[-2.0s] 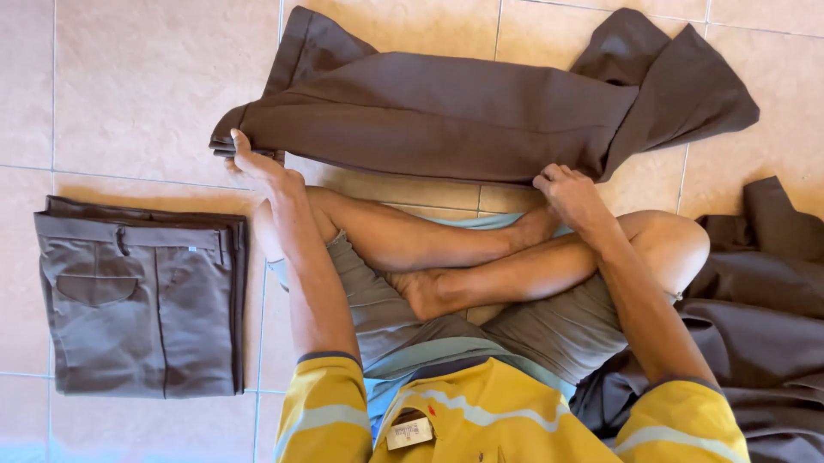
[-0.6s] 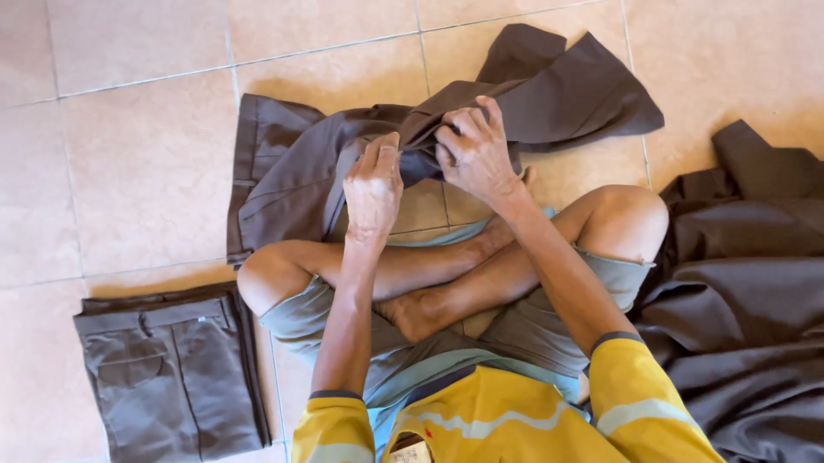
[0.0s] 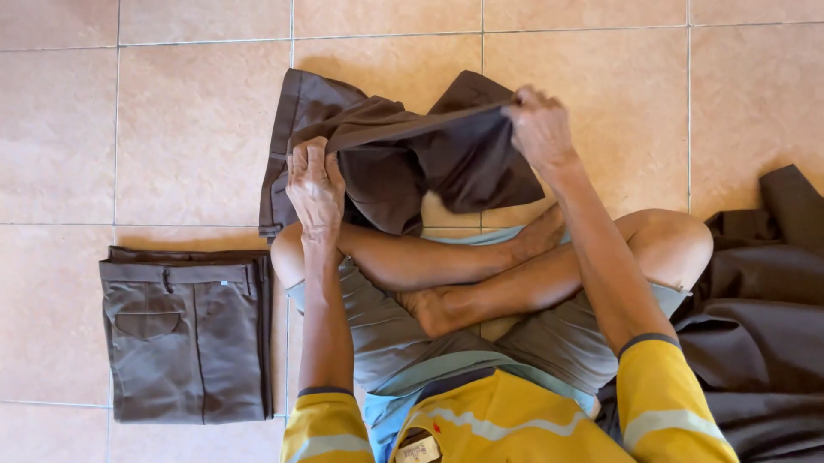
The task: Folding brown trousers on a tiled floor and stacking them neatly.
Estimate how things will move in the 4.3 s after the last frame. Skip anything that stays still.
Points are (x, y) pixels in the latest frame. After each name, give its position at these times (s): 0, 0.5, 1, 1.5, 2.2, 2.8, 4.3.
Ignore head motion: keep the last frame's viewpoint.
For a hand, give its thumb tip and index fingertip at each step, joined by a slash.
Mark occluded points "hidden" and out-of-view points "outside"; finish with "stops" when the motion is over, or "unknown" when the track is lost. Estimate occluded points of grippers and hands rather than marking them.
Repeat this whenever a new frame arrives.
brown trousers: (393, 148) (397, 138) (401, 138) (403, 136) (407, 151) (446, 105) (402, 127)
left hand: (329, 156)/(325, 139) (309, 173)/(308, 167) (304, 171)/(303, 165) (302, 168)/(300, 165) (329, 169)/(323, 157) (340, 75)/(342, 64) (421, 187)/(418, 170)
right hand: (517, 111)/(511, 110) (487, 162)/(482, 145) (481, 171)/(480, 166) (499, 142)/(497, 133) (579, 112)/(570, 103) (664, 68)/(651, 40) (591, 159)/(600, 161)

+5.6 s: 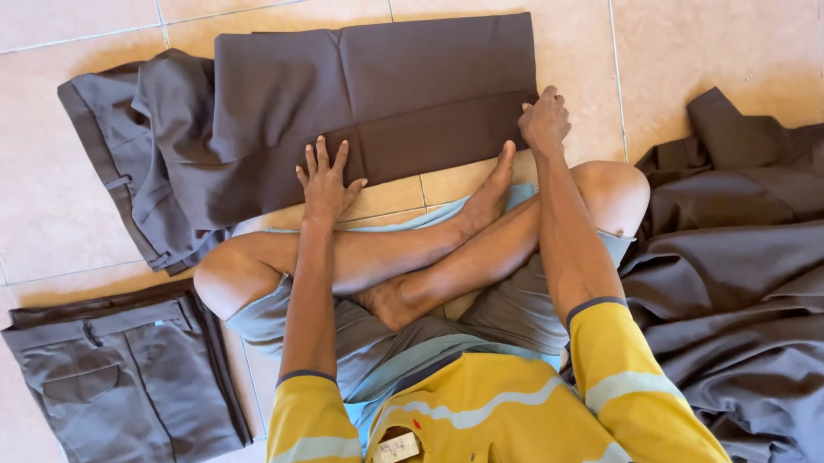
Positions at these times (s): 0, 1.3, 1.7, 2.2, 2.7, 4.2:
brown trousers: (315, 118) (314, 110) (295, 116) (311, 110) (316, 115) (303, 127)
left hand: (361, 183)/(345, 144) (362, 175)/(357, 147) (359, 175)/(354, 150) (352, 170)/(346, 146) (335, 158)/(325, 138) (350, 153)/(331, 140)
right hand: (529, 105)/(542, 101) (499, 93)/(523, 74) (463, 99)/(457, 91) (531, 88)/(546, 71) (484, 100)/(488, 92) (407, 121)/(397, 105)

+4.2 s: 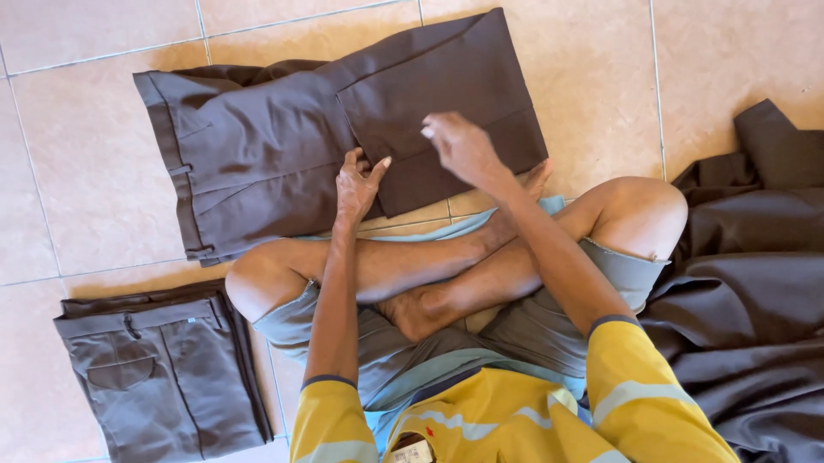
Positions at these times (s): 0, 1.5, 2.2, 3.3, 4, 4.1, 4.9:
brown trousers: (341, 139) (359, 133) (360, 131) (357, 135) (358, 134) (364, 135) (352, 135)
left hand: (384, 164)/(366, 151) (381, 169)/(373, 166) (388, 161)/(380, 157) (322, 96)/(318, 87) (310, 92)/(301, 87) (321, 102)/(308, 87) (309, 49)/(307, 31)
right hand: (441, 134)/(431, 118) (541, 110)/(555, 106) (537, 129)/(559, 123) (394, 202)/(407, 150) (395, 199)/(409, 148) unknown

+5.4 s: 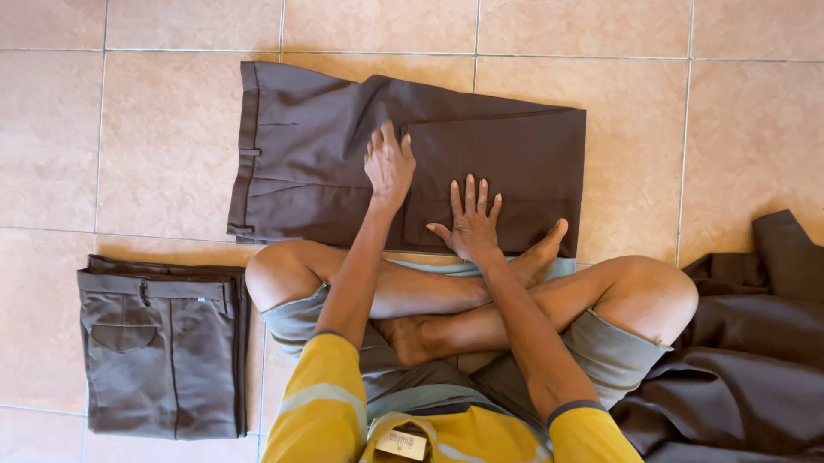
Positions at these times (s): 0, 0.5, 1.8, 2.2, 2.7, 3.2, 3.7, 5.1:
brown trousers: (407, 165) (398, 181) (396, 206) (352, 189) (429, 166) (424, 172) (434, 179) (466, 145)
left hand: (410, 144)/(388, 127) (425, 198)/(403, 177) (480, 240)/(482, 227) (440, 235)/(446, 231) (426, 216)/(422, 216) (367, 192)/(357, 194) (371, 180)/(356, 182) (434, 231)/(425, 219)
right hand: (431, 228)/(454, 184) (479, 199)/(485, 181) (554, 129)/(570, 133) (441, 174)/(453, 171) (534, 183)/(537, 191) (526, 179)/(536, 188) (517, 179)/(529, 189) (524, 185)/(542, 192)

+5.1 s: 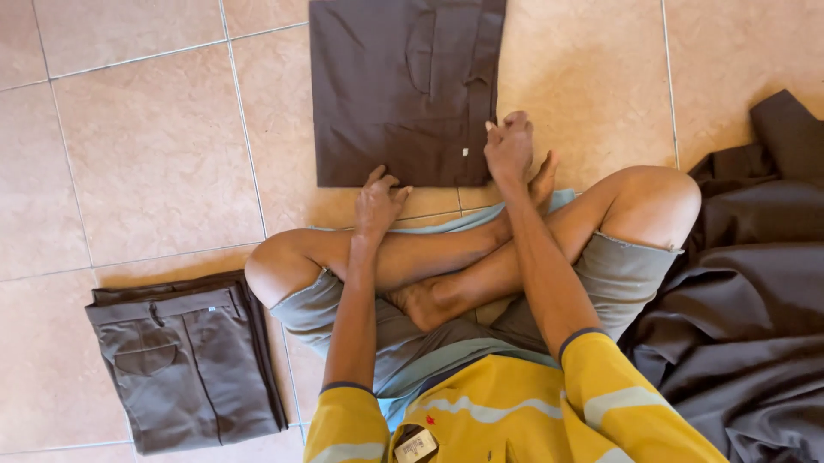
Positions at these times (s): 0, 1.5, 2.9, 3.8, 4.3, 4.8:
brown trousers: (406, 90) (332, 128) (332, 128) (332, 128) (332, 128) (338, 133)
left hand: (406, 194)/(395, 184) (332, 105)/(302, 87) (352, 164)/(301, 161) (359, 177)/(314, 155) (370, 170)/(317, 151) (330, 150)/(298, 154)
right hand: (484, 128)/(504, 131) (373, 224)/(358, 196) (423, 146)/(441, 121) (458, 138)/(485, 129) (433, 140)/(457, 109) (451, 127)/(484, 119)

